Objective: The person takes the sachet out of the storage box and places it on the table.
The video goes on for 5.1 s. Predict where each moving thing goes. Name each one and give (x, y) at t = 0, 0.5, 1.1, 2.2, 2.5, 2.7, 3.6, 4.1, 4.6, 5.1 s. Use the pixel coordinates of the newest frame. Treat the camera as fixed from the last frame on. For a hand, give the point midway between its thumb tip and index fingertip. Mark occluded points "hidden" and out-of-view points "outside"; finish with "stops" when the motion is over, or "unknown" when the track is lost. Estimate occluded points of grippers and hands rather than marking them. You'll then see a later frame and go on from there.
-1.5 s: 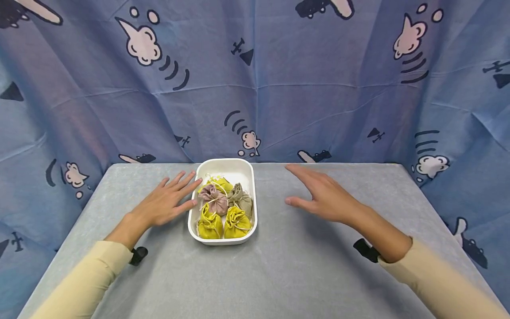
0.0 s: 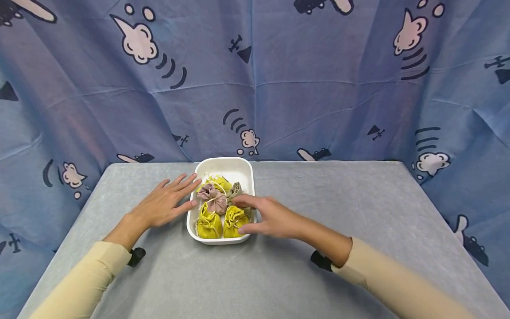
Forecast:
yellow drawstring sachet: (235, 222) (235, 222) (234, 223) (239, 210) (254, 198) (262, 195) (307, 194) (313, 197) (312, 197) (308, 197)
right hand: (242, 216) (237, 218) (236, 218) (246, 201) (261, 187) (270, 184) (316, 185) (322, 188) (319, 186) (292, 185)

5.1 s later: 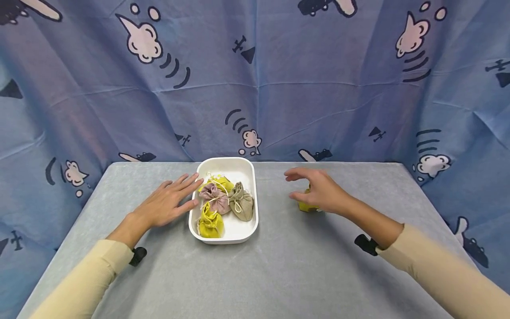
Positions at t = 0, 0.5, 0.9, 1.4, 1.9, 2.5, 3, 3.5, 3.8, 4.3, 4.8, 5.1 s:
yellow drawstring sachet: (211, 222) (211, 222) (211, 222) (211, 222) (211, 222) (206, 222) (202, 222) (207, 223) (208, 221) (210, 218) (214, 208) (226, 200)
right hand: (294, 185) (260, 195) (238, 208) (222, 217) (215, 217) (206, 218) (203, 218) (209, 213) (211, 210) (213, 206) (217, 192) (230, 180)

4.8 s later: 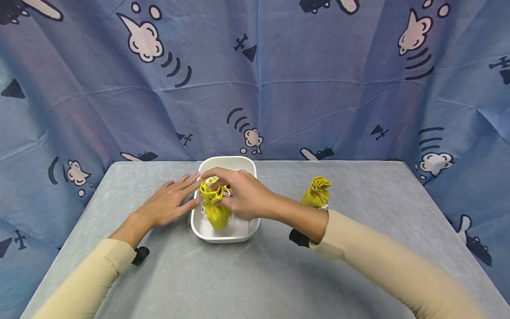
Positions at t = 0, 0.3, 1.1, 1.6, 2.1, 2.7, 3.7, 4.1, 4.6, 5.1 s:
yellow drawstring sachet: (216, 207) (228, 198) (271, 187) (284, 191) (286, 196) (287, 189) stops
right hand: (219, 191) (232, 179) (277, 170) (290, 177) (293, 182) (291, 183) (254, 185) (247, 189) (243, 191) (243, 193)

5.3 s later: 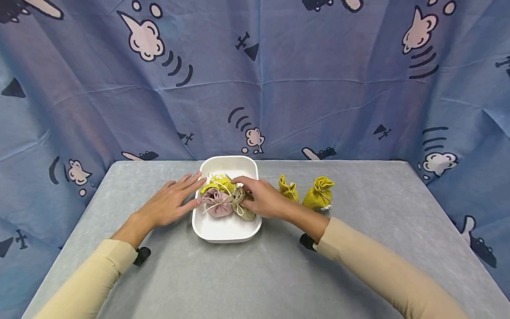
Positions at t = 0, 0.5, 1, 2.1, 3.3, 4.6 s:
gray-green drawstring sachet: (243, 204) (243, 203) (253, 197) (279, 213) (272, 207) (272, 207)
right hand: (244, 193) (244, 188) (255, 182) (281, 195) (264, 195) (223, 209)

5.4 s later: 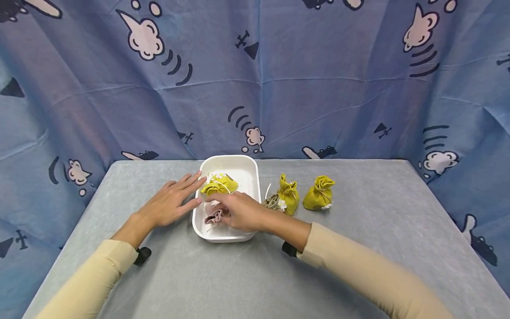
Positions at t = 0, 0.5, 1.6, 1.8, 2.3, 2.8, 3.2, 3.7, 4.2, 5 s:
pink drawstring sachet: (217, 213) (218, 212) (234, 204) (242, 199) (268, 195) (296, 194) (309, 200) (320, 206) (314, 217) (306, 235)
right hand: (221, 210) (221, 201) (232, 182) (240, 176) (270, 171) (298, 169) (312, 176) (322, 183) (317, 196) (306, 199)

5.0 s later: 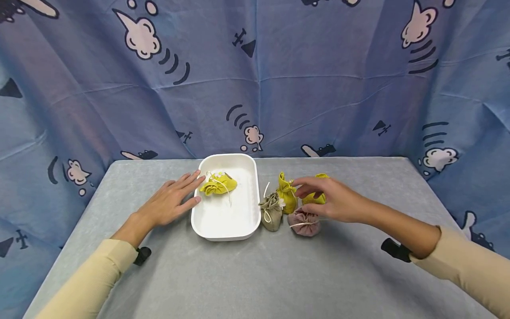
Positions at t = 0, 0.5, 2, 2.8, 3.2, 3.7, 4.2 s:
right hand: (304, 197) (280, 182) (220, 176) (216, 181) (216, 180) (218, 177) (219, 173)

